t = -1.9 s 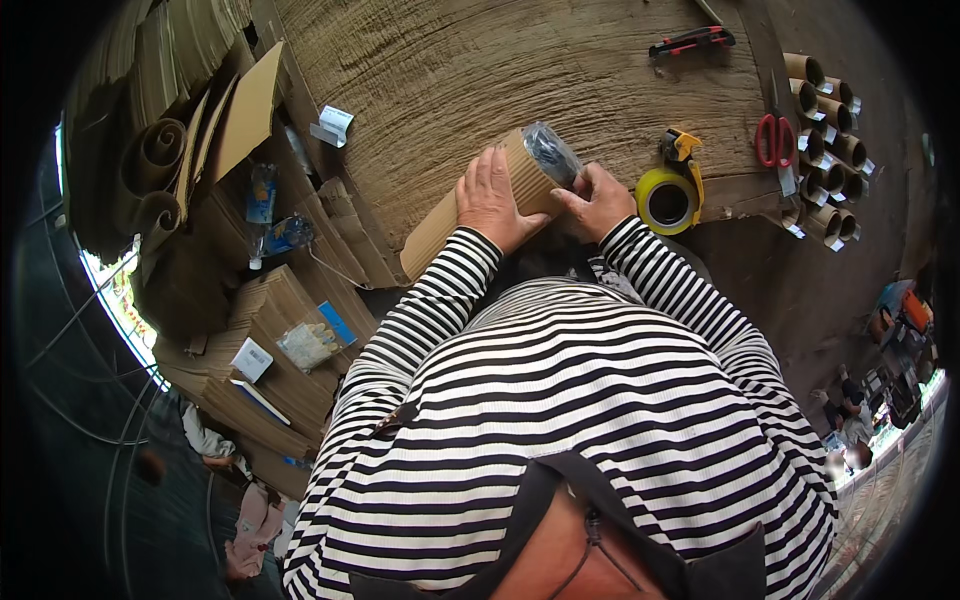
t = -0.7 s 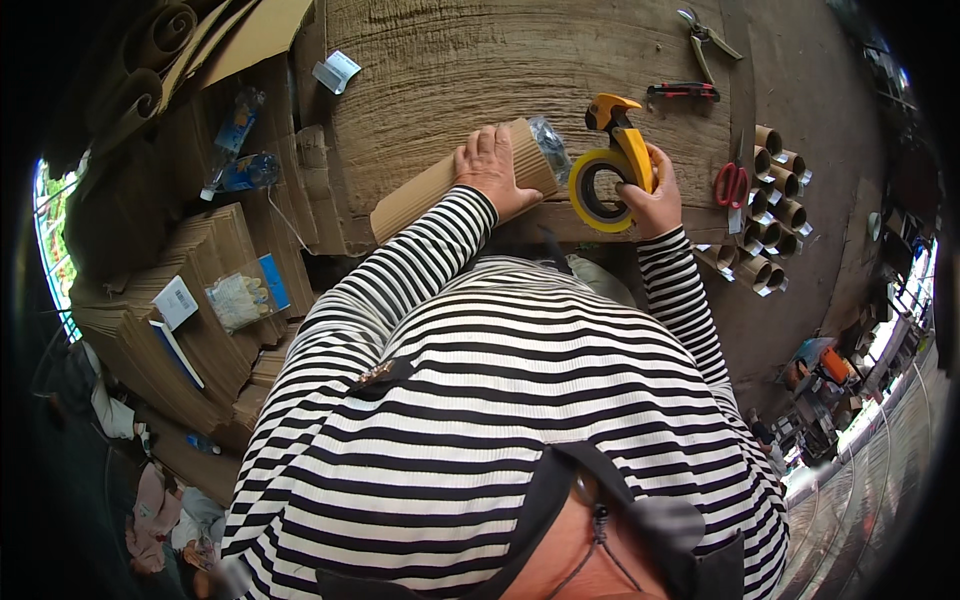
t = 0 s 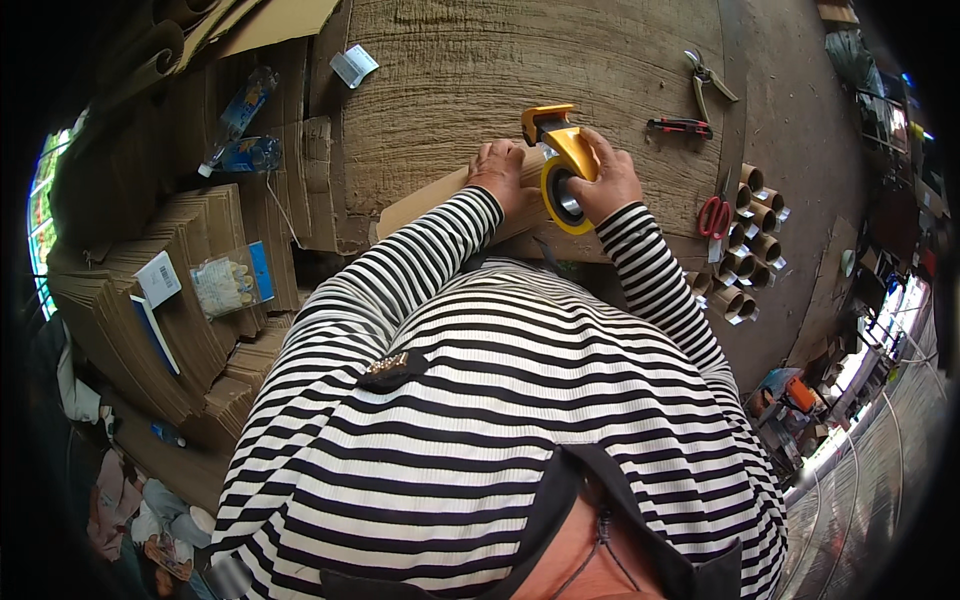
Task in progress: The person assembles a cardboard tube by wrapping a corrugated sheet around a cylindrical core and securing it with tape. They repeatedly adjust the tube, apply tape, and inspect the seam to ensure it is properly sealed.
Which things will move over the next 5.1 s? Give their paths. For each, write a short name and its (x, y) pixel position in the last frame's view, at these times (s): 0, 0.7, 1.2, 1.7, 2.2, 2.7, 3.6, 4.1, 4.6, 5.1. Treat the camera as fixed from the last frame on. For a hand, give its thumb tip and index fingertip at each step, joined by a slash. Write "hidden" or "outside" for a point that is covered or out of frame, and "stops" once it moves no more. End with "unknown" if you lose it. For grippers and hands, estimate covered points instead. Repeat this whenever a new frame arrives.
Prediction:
corrugated cardboard wrap: (450, 195) (457, 202) (461, 197) (494, 214) (453, 185) (490, 207) (467, 165) (471, 156) (476, 163) (457, 165)
leafy plant in plastic-wrapped pot: hidden hidden hidden (557, 155) (546, 147) (543, 160) (529, 118) (530, 111) (533, 117) (544, 110)
yellow tape dispenser: (566, 172) (562, 163) (567, 136) (575, 227) (573, 219) (581, 274) (585, 232) (538, 165) (627, 192) (627, 192)
left hand: (534, 190)/(523, 152) (530, 185)/(542, 144) (548, 199)/(542, 149) (534, 186)/(534, 140) (542, 212)/(527, 130) (526, 202)/(515, 121) (508, 161)/(506, 83) (504, 144)/(507, 76) (520, 148)/(502, 88) (403, 138)/(407, 143)
right hand: (572, 181)/(588, 133) (560, 153)/(572, 123) (559, 124)/(566, 97) (583, 246)/(593, 196) (575, 241)/(585, 195) (584, 300)/(589, 260) (584, 263)/(598, 218) (553, 188)/(553, 166) (549, 165)/(560, 148) (544, 130)/(582, 105)

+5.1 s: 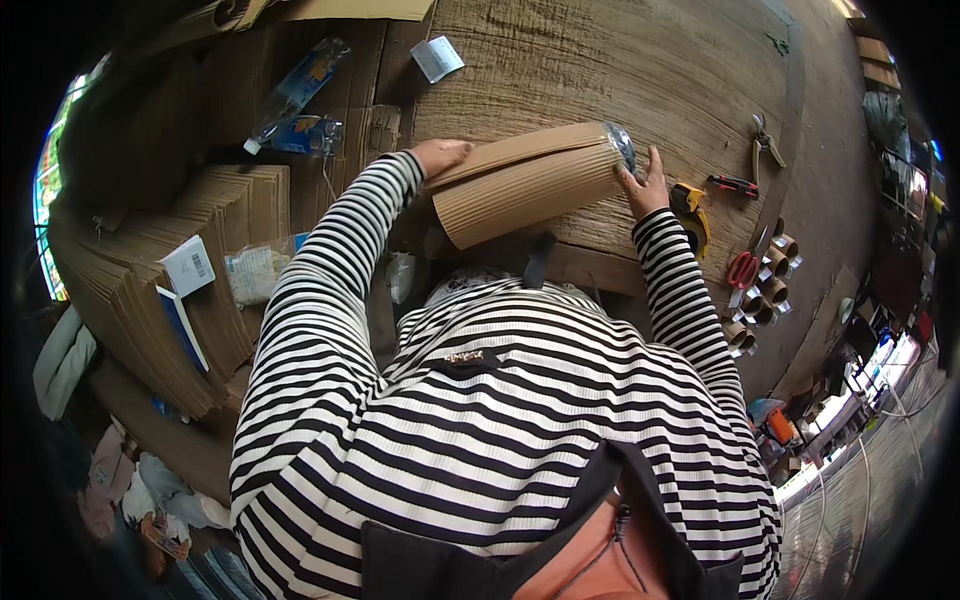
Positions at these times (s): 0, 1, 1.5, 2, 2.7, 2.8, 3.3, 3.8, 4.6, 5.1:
corrugated cardboard wrap: (525, 183) (658, 206) (684, 231) (680, 238) (694, 208) (704, 211) (712, 196) (716, 182) (637, 178) (490, 144)
leafy plant in plastic-wrapped pot: (619, 147) hidden hidden hidden hidden hidden hidden hidden hidden (582, 111)
left hand: (475, 146)/(472, 147) (641, 166)/(655, 140) (681, 214)/(685, 169) (683, 219)/(675, 176) (683, 181)/(689, 145) (680, 168)/(687, 136) (685, 152)/(693, 123) (695, 135)/(697, 108) (656, 129)/(656, 108) (396, 136)/(406, 137)
right hand: (617, 166)/(653, 147) (713, 170)/(702, 140) (718, 205)/(726, 187) (719, 217)/(728, 200) (739, 197)/(746, 178) (764, 223)/(778, 210) (710, 251)/(714, 221) (704, 230)/(702, 198) (707, 220)/(732, 185) (626, 219)/(625, 201)

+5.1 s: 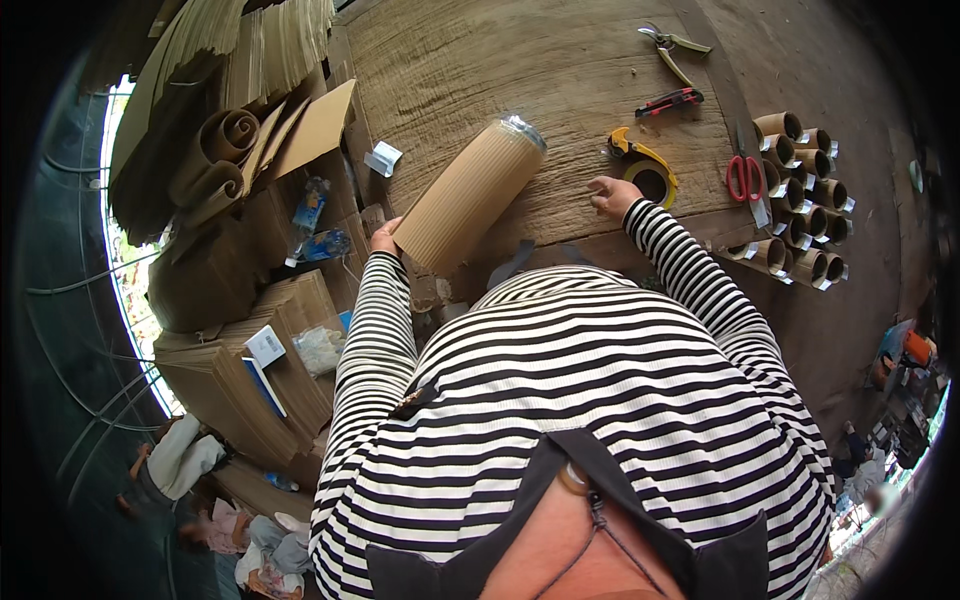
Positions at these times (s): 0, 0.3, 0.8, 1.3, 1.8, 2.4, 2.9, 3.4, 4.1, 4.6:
corrugated cardboard wrap: (468, 195) (468, 208) (490, 195) (504, 205) (496, 203) (494, 200) (494, 201) (491, 210) (485, 204) (488, 215)
leafy plant in plastic-wrapped pot: (525, 132) (529, 152) (534, 150) (545, 164) (540, 160) (541, 157) (541, 155) (545, 158) (550, 169) (558, 178)
red and black utility knife: (669, 102) (669, 102) (669, 102) (669, 102) (666, 109) (599, 134) (574, 120) (544, 125) (565, 152) (573, 159)
left hand: (393, 218)/(403, 216) (392, 242)/(395, 222) (489, 180)/(475, 151) (508, 199)/(499, 168) (492, 183)/(490, 167) (488, 174)/(488, 163) (489, 173)/(489, 166) (476, 160)/(478, 155) (540, 211)/(522, 186) (546, 216)/(542, 202)
right hand: (593, 198)/(591, 183) (562, 177)/(560, 164) (584, 150)/(585, 135) (567, 192)/(563, 169) (683, 109)/(675, 92) (623, 148)/(600, 126) (604, 124)/(581, 112) (542, 155)/(555, 120) (564, 184)/(578, 147) (587, 179)/(584, 145)

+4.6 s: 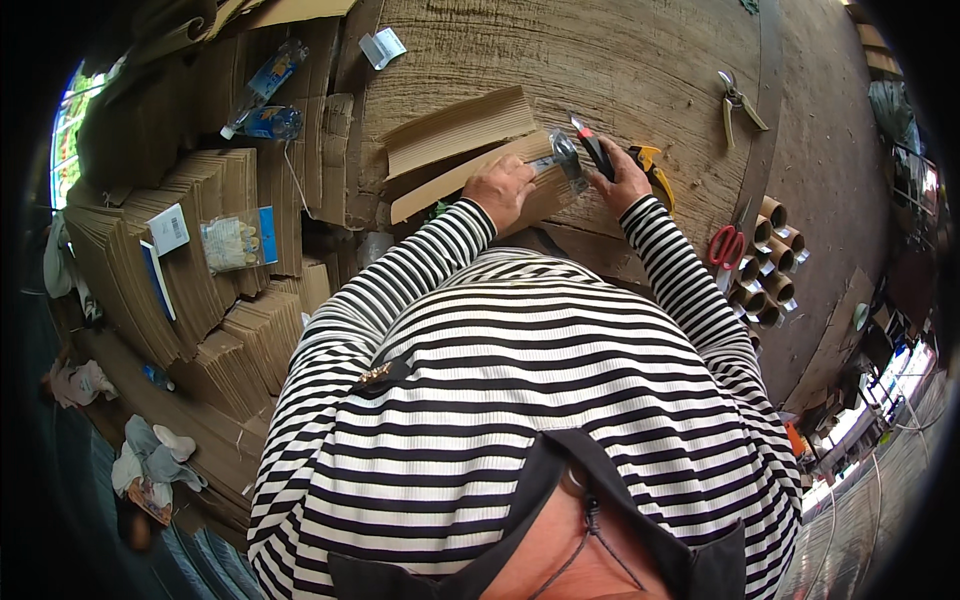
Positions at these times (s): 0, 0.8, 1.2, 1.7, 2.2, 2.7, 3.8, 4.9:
corrugated cardboard wrap: (468, 162) (470, 160) (472, 158) (474, 158) (497, 176) (487, 171) (479, 166) (483, 150)
leafy plant in plastic-wrapped pot: (561, 157) (553, 165) (553, 165) (553, 165) (552, 206) (547, 192) (535, 174) (535, 174)
red and black utility knife: (594, 151) (592, 182) (600, 162) (588, 171) (610, 150) (587, 138) (580, 165) (615, 185)
left hand: (530, 190)/(533, 174) (504, 167)/(519, 148) (501, 164)/(517, 150) (508, 165)/(519, 155) (507, 147)/(513, 134) (527, 195)/(536, 160) (524, 212)/(515, 188) (513, 209)/(514, 196)
right hand: (588, 172)/(601, 137) (607, 199)/(592, 162) (616, 176)/(598, 143) (609, 184)/(597, 149) (592, 173)/(603, 139) (566, 156)/(588, 132) (595, 169)/(590, 155) (622, 194)/(636, 173)

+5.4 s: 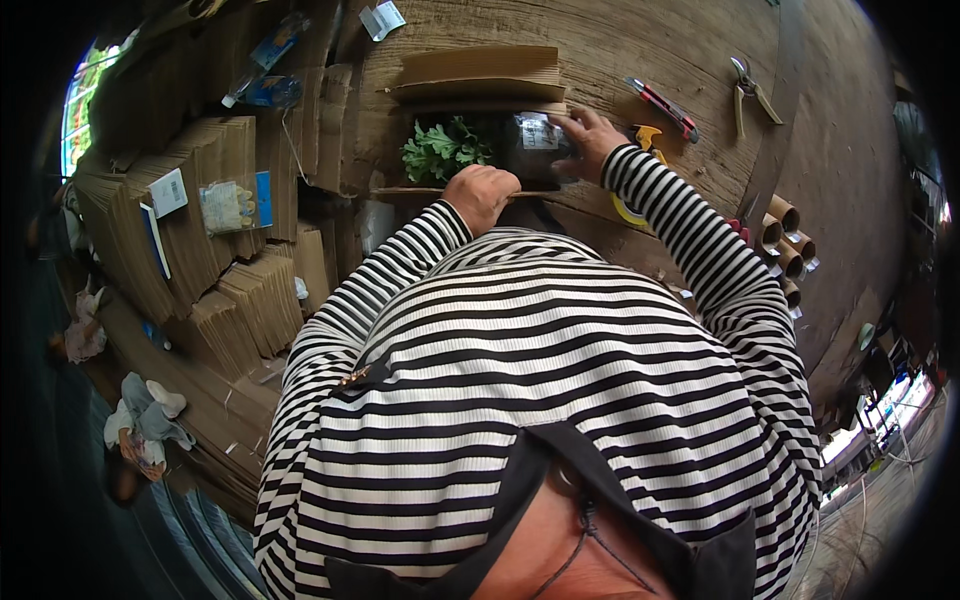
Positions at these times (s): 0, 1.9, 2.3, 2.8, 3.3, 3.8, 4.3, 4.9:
corrugated cardboard wrap: (474, 120) (497, 140) (496, 134) (486, 136) (491, 140) (461, 137) (474, 121) (472, 108)
leafy plant in plastic-wrapped pot: (507, 147) (514, 128) (519, 144) (504, 144) (510, 148) (505, 147) (511, 135) (504, 130)
left hand: (508, 198)/(512, 192) (532, 209)/(544, 159) (535, 197)/(546, 159) (546, 198)/(535, 162) (542, 221)/(546, 212) (537, 192)/(539, 192) (540, 155)/(541, 152) (541, 153)/(547, 125)
right hand: (559, 167)/(554, 116) (542, 120)/(569, 93) (559, 143)/(588, 92) (553, 152)/(588, 94) (548, 156)/(582, 100) (556, 160)/(572, 107) (563, 154)/(568, 108) (556, 158)/(563, 113)

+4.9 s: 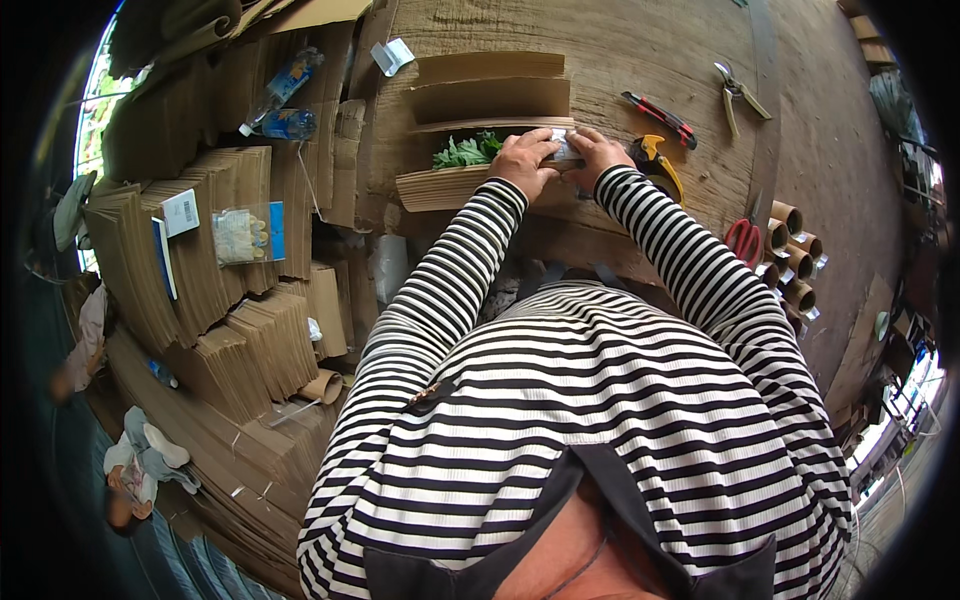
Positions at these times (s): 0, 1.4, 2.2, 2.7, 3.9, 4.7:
leafy plant in plastic-wrapped pot: (518, 150) (549, 151) (556, 151) (556, 154) (587, 165) (587, 165)
left hand: (553, 174)/(556, 145) (531, 134)/(547, 133) (531, 132)/(550, 129) (530, 143)/(548, 138) (545, 188)/(552, 154) (549, 184)/(554, 151)
right hand: (567, 178)/(569, 134) (566, 184)/(566, 143) (562, 176)/(571, 143) (561, 174)/(566, 137) (580, 127)/(585, 116) (579, 97)/(582, 87)

